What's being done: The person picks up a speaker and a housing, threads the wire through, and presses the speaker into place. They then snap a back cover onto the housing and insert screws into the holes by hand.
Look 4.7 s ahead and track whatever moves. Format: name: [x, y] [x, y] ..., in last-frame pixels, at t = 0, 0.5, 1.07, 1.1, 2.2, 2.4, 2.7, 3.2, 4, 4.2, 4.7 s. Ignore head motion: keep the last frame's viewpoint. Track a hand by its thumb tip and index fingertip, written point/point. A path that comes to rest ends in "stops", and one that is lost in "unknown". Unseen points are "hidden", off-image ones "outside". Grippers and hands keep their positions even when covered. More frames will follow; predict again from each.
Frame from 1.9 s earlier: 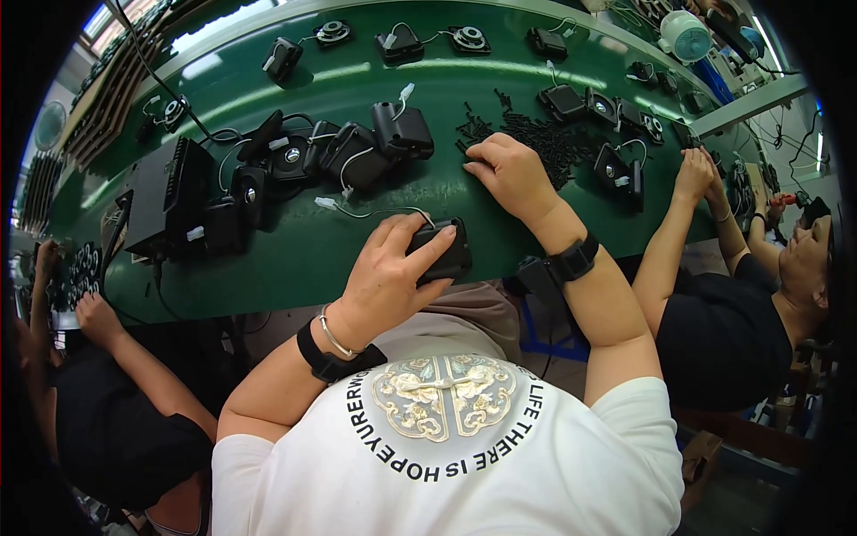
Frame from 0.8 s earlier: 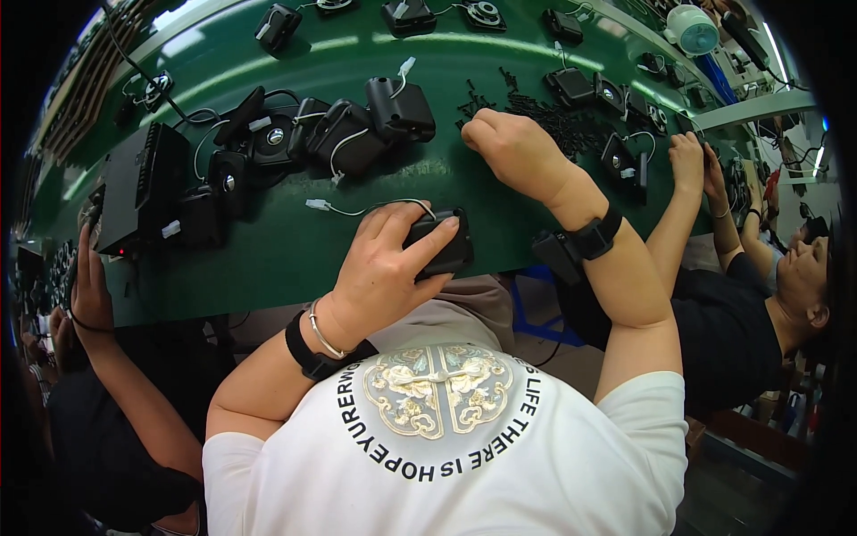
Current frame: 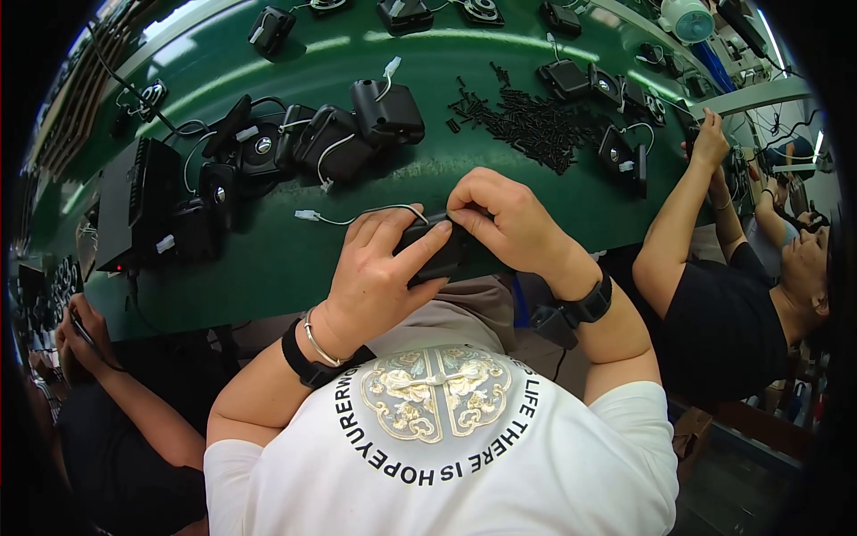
black speaker housing with white wire: [430, 249] [435, 247] [429, 248] [429, 248] [425, 225] stops
small black screw: hidden hidden hidden hidden hidden hidden hidden hidden hidden [458, 104] [452, 160]
left hand: [429, 279]/[448, 228] [432, 279]/[448, 231] [430, 280]/[446, 231] [431, 280]/[447, 231] [426, 259]/[435, 205] [427, 259]/[437, 204] [432, 259]/[439, 204] [433, 258]/[439, 205] [429, 263]/[441, 209] stops
right hand: [457, 213]/[457, 205] [455, 127]/[450, 112] [454, 157]/[451, 149] [462, 174]/[459, 167] [452, 125]/[454, 114] [454, 127]/[457, 117] [469, 132]/[469, 124] [457, 152]/[454, 147] [448, 149]/[445, 136] [471, 99]/[467, 88] [456, 164]/[452, 153]

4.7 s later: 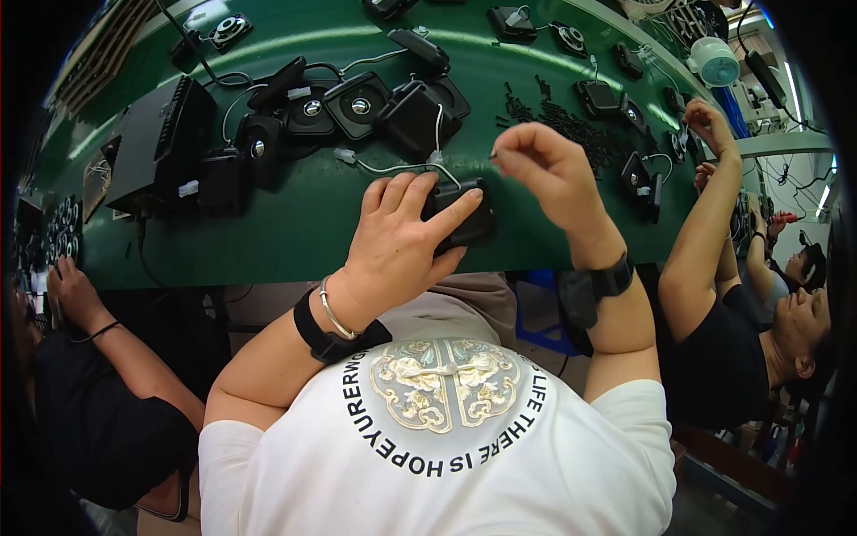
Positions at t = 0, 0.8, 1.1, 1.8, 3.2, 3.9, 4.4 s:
black speaker housing with white wire: [458, 213] [454, 216] [448, 212] outside hidden outside outside
black speaker housing with white wire: [512, 21] [512, 21] [512, 21] [512, 21] [546, 55] [451, 190] [486, 165]
round silver speaker in black frame: [569, 38] [569, 38] [569, 38] [577, 40] [567, 80] [461, 201] [461, 201]
left hand: [452, 250]/[479, 197] [443, 246]/[473, 198] [438, 246]/[469, 192] outside [499, 54]/[523, 31] [418, 144]/[418, 137] [473, 111]/[464, 129]
right hand: [496, 161]/[493, 151] [457, 241]/[465, 230] [551, 93]/[564, 63] [579, 73]/[567, 31] [552, 112]/[576, 57] [460, 236]/[496, 158] [473, 196]/[507, 115]

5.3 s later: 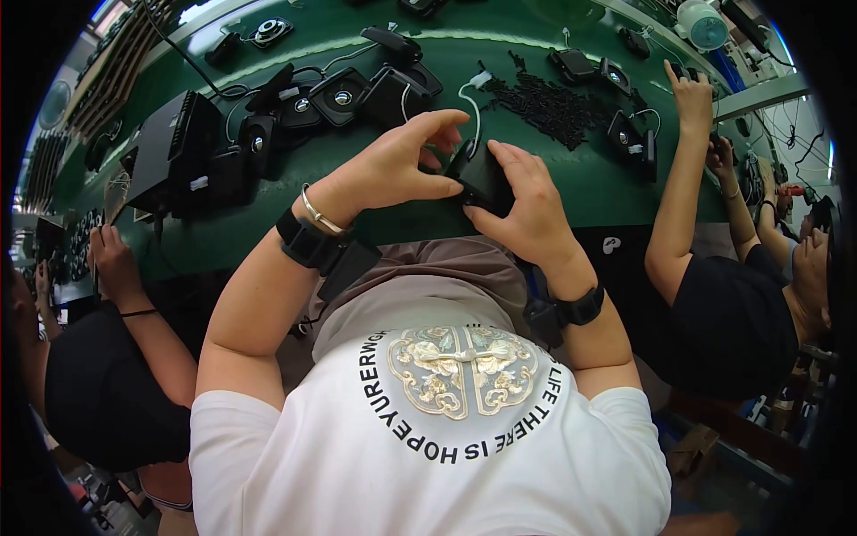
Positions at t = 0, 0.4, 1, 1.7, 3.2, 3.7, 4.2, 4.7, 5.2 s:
black speaker housing with white wire: [483, 178] [481, 192] [477, 187] [414, 194] [423, 210] [431, 208] stops
left hand: [454, 181]/[467, 117] [447, 207]/[496, 121] [446, 213]/[462, 138] [419, 219]/[447, 171] [428, 236]/[462, 185] [431, 235]/[465, 184] stops
right hand: [478, 208]/[493, 145] [482, 219]/[496, 156] [469, 213]/[491, 150] [466, 211]/[453, 150] [483, 174]/[479, 164] [493, 111]/[495, 102] [508, 130]/[508, 122] [481, 219]/[485, 208] [488, 214]/[487, 210]

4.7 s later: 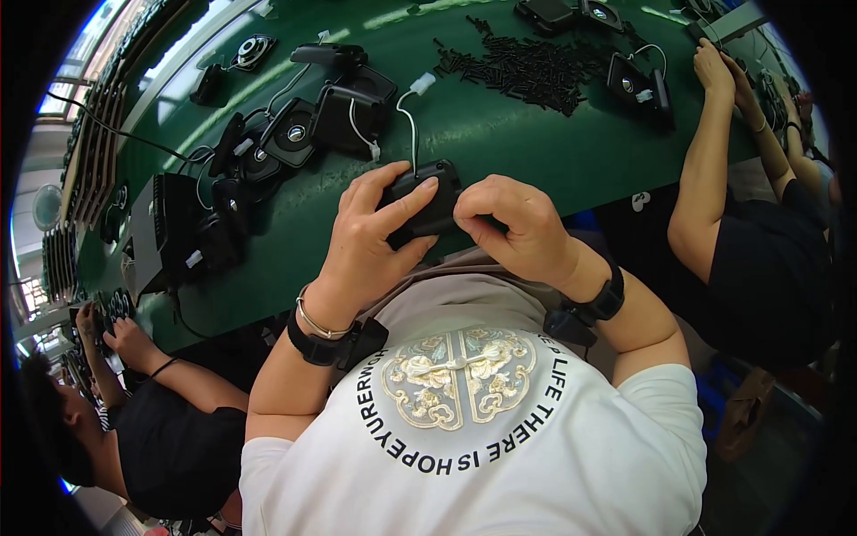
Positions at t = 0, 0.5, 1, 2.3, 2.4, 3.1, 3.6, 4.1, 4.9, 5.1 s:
black speaker housing with white wire: [422, 201] [425, 201] [428, 202] [431, 198] [434, 197] [437, 198] [436, 194] [436, 195] [419, 198] [361, 139]
left hand: [421, 242]/[435, 186] [424, 241]/[437, 186] [427, 239]/[440, 184] [435, 234]/[445, 184] [437, 234]/[447, 184] [440, 231]/[448, 182] [438, 231]/[447, 184] [439, 232]/[443, 192] [414, 237]/[427, 181] [358, 195]/[352, 113]
right hand: [464, 222]/[461, 214] [471, 214]/[466, 213] [474, 76]/[475, 73] [453, 79]/[458, 67] [447, 71]/[450, 60] [429, 73]/[432, 66] [438, 173]/[431, 163] [414, 172]/[409, 164] [488, 94]/[486, 87] [498, 103]/[499, 97]

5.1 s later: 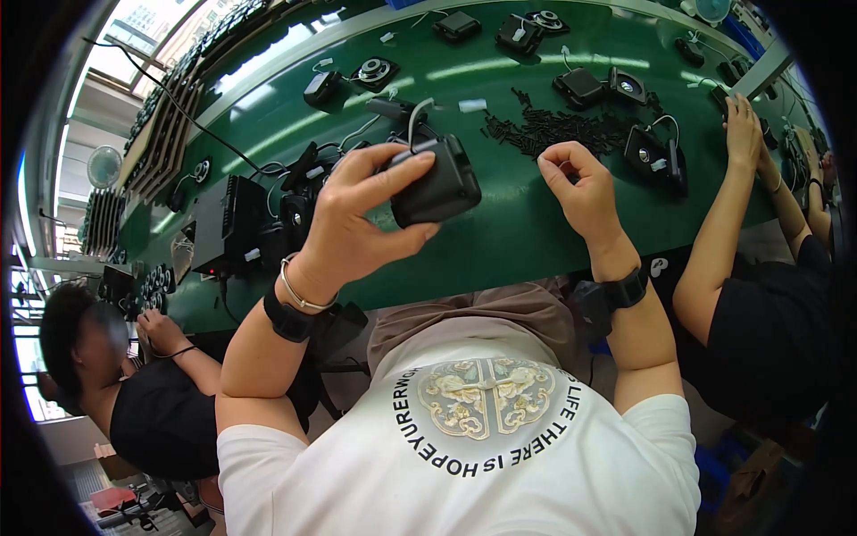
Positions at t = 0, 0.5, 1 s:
black speaker housing with white wire: [433, 181] [273, 79] [293, 100]
left hand: [423, 227]/[429, 159] [281, 89]/[268, 73] [299, 104]/[284, 93]
right hand: [542, 165]/[543, 161] [536, 178]/[539, 175] [540, 183]/[542, 179]

